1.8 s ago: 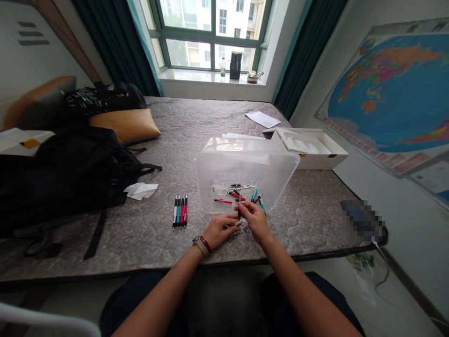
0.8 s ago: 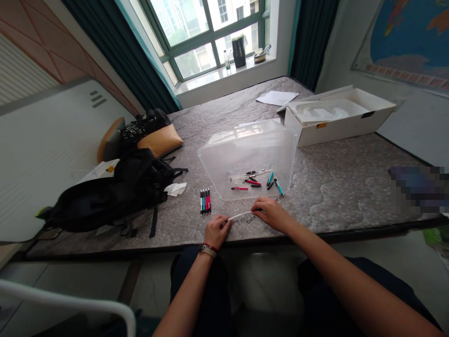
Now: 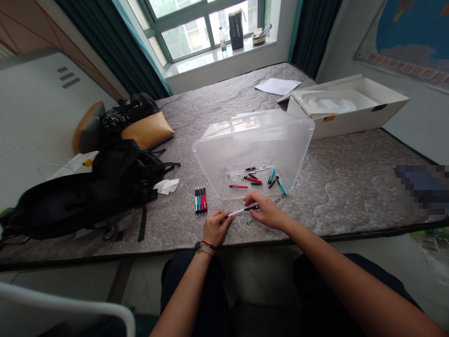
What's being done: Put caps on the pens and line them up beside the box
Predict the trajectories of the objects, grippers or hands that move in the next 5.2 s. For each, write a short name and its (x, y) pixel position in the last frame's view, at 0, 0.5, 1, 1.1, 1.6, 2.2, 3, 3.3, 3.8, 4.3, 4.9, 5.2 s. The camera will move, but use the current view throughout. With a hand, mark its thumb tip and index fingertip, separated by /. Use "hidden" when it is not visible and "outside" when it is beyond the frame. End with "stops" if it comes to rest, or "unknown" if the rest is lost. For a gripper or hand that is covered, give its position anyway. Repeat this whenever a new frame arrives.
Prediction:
white pen with black end: (240, 212) (237, 210) (236, 209) (236, 209) (236, 211) (236, 212) (237, 211) (235, 210) (223, 205) (223, 198) stops
left hand: (232, 217)/(233, 214) (230, 216)/(230, 214) (229, 215)/(230, 212) (230, 215)/(230, 213) (231, 216)/(231, 213) (232, 217)/(232, 214) (231, 216)/(232, 214) (231, 216)/(230, 213) (222, 195)/(224, 192) (229, 197)/(230, 194) stops
right hand: (254, 211)/(246, 206) (254, 209)/(247, 198) (251, 202)/(251, 204) (250, 201)/(252, 205) (249, 207)/(251, 206) (247, 206)/(250, 205) (247, 208)/(248, 208) (247, 207)/(250, 209) (235, 218)/(237, 218) (233, 200)/(233, 194) (232, 199)/(230, 197) (231, 199)/(229, 198)

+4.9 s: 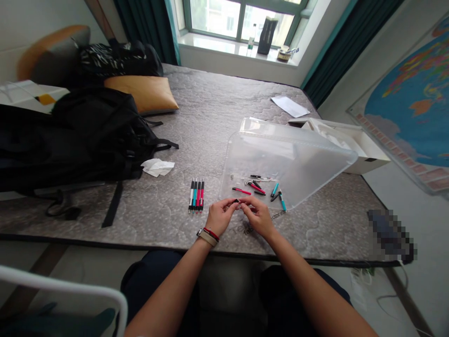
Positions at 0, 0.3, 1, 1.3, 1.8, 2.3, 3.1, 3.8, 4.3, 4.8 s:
white pen with black end: (232, 203) (233, 203) (234, 201) (234, 201) (234, 202) (235, 201) (234, 201) (235, 200) (236, 204) (244, 203)
right hand: (243, 205)/(238, 202) (243, 205)/(238, 203) (269, 178)/(266, 176) (262, 178)/(258, 178) (261, 178)/(261, 180) (264, 176)/(262, 175) (274, 178)/(270, 177) (270, 182)/(268, 183) (251, 200)/(249, 198) (254, 206)/(252, 205)

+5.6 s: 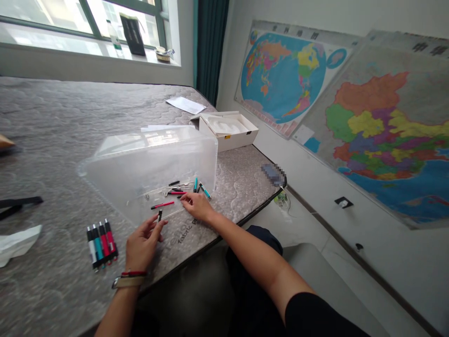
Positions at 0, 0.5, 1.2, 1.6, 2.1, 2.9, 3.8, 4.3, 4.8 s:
left hand: (166, 221)/(160, 214) (157, 222)/(157, 220) (160, 220)/(161, 220) (156, 222)/(159, 220) (151, 221)/(155, 221) stops
right hand: (183, 202)/(180, 202) (195, 193)/(193, 192) (181, 186)/(180, 185) (178, 186)/(176, 187) (179, 185)/(178, 186) (196, 178)/(190, 177) (179, 189)/(176, 187) (181, 189)/(178, 190) (183, 190)/(183, 191)

